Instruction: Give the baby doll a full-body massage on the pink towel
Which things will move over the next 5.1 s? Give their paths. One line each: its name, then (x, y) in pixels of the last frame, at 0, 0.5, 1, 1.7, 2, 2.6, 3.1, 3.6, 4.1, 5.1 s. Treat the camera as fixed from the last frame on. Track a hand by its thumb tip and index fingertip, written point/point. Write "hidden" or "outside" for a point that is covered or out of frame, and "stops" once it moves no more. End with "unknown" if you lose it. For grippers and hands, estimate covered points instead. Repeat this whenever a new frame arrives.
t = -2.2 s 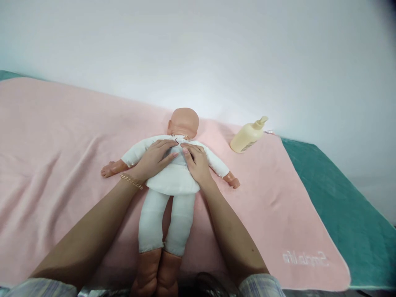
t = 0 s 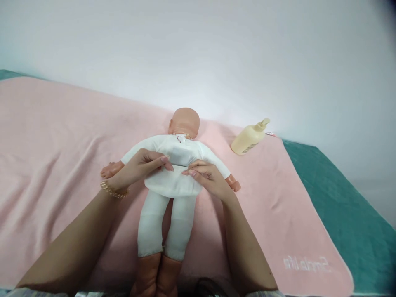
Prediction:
left hand: (171, 159)/(172, 172) (175, 163)/(174, 175) (172, 157)/(172, 169) (180, 145)/(180, 153) (178, 145)/(181, 149) (179, 147)/(181, 150) (180, 148)/(183, 146) (172, 187)/(181, 184) (165, 207)/(179, 196) (169, 193)/(181, 187)
right hand: (188, 171)/(180, 179) (186, 171)/(179, 179) (189, 165)/(183, 171) (186, 146)/(182, 155) (189, 147)/(182, 153) (187, 149)/(181, 151) (183, 150)/(180, 148) (186, 186)/(181, 191) (181, 188)/(183, 199) (184, 178)/(187, 192)

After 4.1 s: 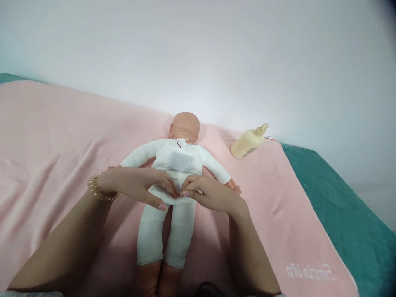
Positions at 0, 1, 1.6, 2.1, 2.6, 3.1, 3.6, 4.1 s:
left hand: (166, 213)/(180, 202) (169, 199)/(181, 192) (171, 186)/(179, 184) (175, 175)/(179, 180) (174, 156)/(179, 161) (183, 157)/(184, 158) (180, 153)/(183, 151) (180, 155)/(183, 152)
right hand: (182, 193)/(184, 204) (184, 183)/(187, 197) (185, 180)/(184, 192) (189, 171)/(182, 179) (194, 159)/(186, 165) (184, 159)/(181, 158) (184, 159)/(180, 154) (184, 160)/(180, 153)

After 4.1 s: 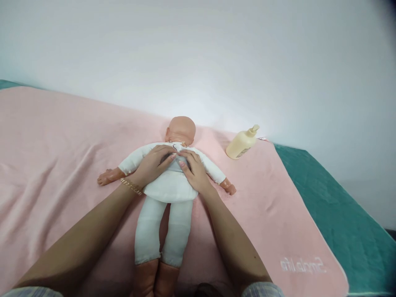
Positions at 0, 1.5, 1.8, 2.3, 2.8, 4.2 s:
left hand: (176, 156)/(179, 153) (176, 195)/(174, 198) (174, 196)/(175, 203) (174, 188)/(171, 194) (173, 178)/(171, 183) (174, 152)/(178, 156)
right hand: (180, 161)/(176, 154) (178, 196)/(176, 207) (178, 194)/(176, 207) (178, 187)/(182, 199) (180, 178)/(177, 186) (179, 158)/(175, 157)

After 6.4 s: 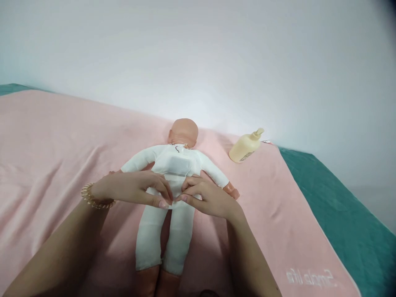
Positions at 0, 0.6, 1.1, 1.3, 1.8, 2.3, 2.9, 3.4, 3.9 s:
left hand: (168, 205)/(175, 207) (172, 183)/(176, 191) unknown
right hand: (177, 197)/(181, 210) (182, 187)/(182, 201) (183, 183)/(177, 193) (188, 178)/(180, 186) (188, 174)/(180, 183) (188, 169)/(181, 181) (193, 161)/(184, 158) (190, 164)/(182, 159) (188, 163)/(180, 159)

